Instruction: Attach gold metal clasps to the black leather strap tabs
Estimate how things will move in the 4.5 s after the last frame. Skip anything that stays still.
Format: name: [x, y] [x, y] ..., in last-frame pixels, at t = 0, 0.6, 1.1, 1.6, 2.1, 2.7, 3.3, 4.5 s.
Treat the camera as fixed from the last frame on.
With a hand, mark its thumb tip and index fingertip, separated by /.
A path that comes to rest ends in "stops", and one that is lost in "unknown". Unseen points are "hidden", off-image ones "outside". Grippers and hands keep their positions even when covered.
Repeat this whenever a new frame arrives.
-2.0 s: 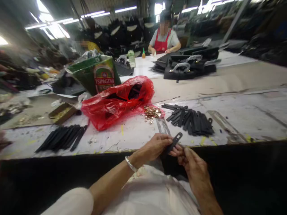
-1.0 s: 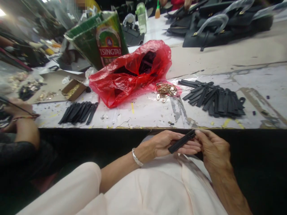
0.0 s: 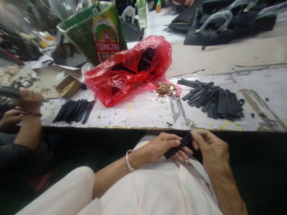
black leather strap tab: [178, 146] [183, 146] [185, 146] [182, 149] [169, 148] [162, 138] [160, 132] [155, 131]
left hand: [185, 139]/[190, 145] [180, 140]/[187, 142] [162, 121]/[182, 140] [181, 146]/[188, 150] [178, 141]/[183, 146] [169, 132]/[170, 132] [163, 130]/[167, 129] [161, 122]/[161, 126]
right hand: [191, 132]/[192, 135] [203, 149]/[203, 147] [207, 154]/[208, 148] [197, 147]/[196, 144] [183, 134]/[182, 134] [173, 102]/[171, 97] [180, 96]/[177, 94] [172, 91]/[172, 94]

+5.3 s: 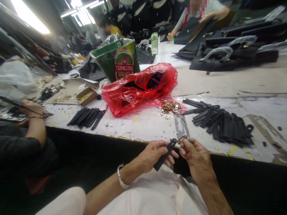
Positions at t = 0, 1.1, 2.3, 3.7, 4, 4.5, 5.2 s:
black leather strap tab: [165, 154] [174, 152] [174, 154] [173, 155] [172, 155] [172, 154] [173, 156]
gold metal clasp: [182, 139] [175, 144] [175, 146] hidden hidden hidden hidden
left hand: [174, 149]/[176, 150] [173, 145]/[177, 144] [171, 150]/[175, 146] [178, 148]/[172, 150] [177, 149]/[172, 152] [175, 151]/[172, 152] [175, 152]/[174, 153]
right hand: [184, 139]/[185, 142] [175, 143]/[175, 146] [179, 144]/[178, 144] [174, 148]/[174, 148] [175, 146]/[175, 152] stops

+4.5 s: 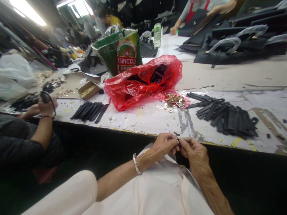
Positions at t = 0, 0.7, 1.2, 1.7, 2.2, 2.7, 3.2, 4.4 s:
black leather strap tab: [178, 145] [178, 148] [171, 153] [175, 150] [174, 152] [177, 150] [179, 151] [181, 149]
left hand: [181, 142]/[177, 143] [179, 143]/[178, 144] [176, 147]/[181, 154] [176, 150]/[176, 156] [181, 149]/[178, 153] [180, 149]/[175, 150] [179, 144]/[174, 148] [186, 143]/[180, 148]
right hand: [179, 138]/[180, 143] [179, 139]/[179, 142] [181, 140]/[181, 145] [180, 140]/[182, 144] [180, 141]/[182, 144] [180, 141]/[181, 145] [181, 139]/[181, 144] [184, 139]/[186, 147]

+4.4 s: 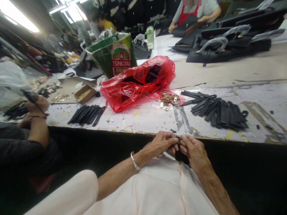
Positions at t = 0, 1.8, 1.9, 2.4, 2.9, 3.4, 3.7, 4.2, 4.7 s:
black leather strap tab: [177, 144] [101, 108] [100, 109] [98, 116] stops
black leather strap tab: hidden hidden hidden hidden hidden [199, 108] [194, 138] [192, 144] [181, 146]
left hand: [182, 139]/[177, 144] [102, 106]/[101, 105] [106, 104]/[106, 102] [193, 103]/[194, 101] [201, 102]/[199, 101] [192, 109]/[189, 118] [183, 140]/[182, 149] [182, 145]/[187, 156] [182, 140]/[190, 151]

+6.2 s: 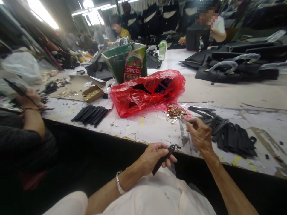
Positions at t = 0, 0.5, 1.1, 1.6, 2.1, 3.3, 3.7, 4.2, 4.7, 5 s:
black leather strap tab: [164, 159] [167, 160] [176, 155] [186, 165] [186, 164] [186, 164] [186, 164] [186, 165] [175, 171] [174, 172]
gold metal clasp: [184, 120] [185, 138] [183, 138] hidden hidden hidden hidden hidden hidden hidden
left hand: [173, 148]/[171, 151] [178, 151]/[174, 153] [181, 152]/[178, 154] [189, 163]/[186, 168] [189, 161]/[184, 166] [192, 166]/[186, 165] [195, 165]/[185, 165] [194, 166]/[186, 165] [193, 164]/[184, 163] [194, 165]/[184, 163]
right hand: [188, 121]/[187, 123] [193, 141]/[188, 140] [187, 140]/[186, 143] [190, 160]/[186, 158] [190, 161]/[186, 157] [188, 161]/[188, 158] [189, 160]/[188, 157] [188, 161]/[188, 159] [187, 161]/[188, 161] [187, 162]/[186, 159]

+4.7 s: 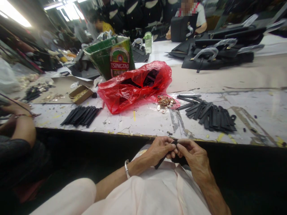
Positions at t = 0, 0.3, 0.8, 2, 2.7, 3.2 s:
black leather strap tab: [167, 154] [165, 155] [166, 154] [169, 149] [175, 155] [174, 155]
left hand: [181, 145]/[175, 146] [182, 145]/[175, 146] [182, 143]/[176, 146] [180, 137]/[177, 138] [182, 140]/[180, 142] [182, 141]/[181, 143]
right hand: [177, 143]/[178, 143] [176, 145]/[176, 142] [176, 145]/[176, 143] [175, 142]/[175, 148] [178, 142]/[178, 149] [178, 142]/[178, 150]

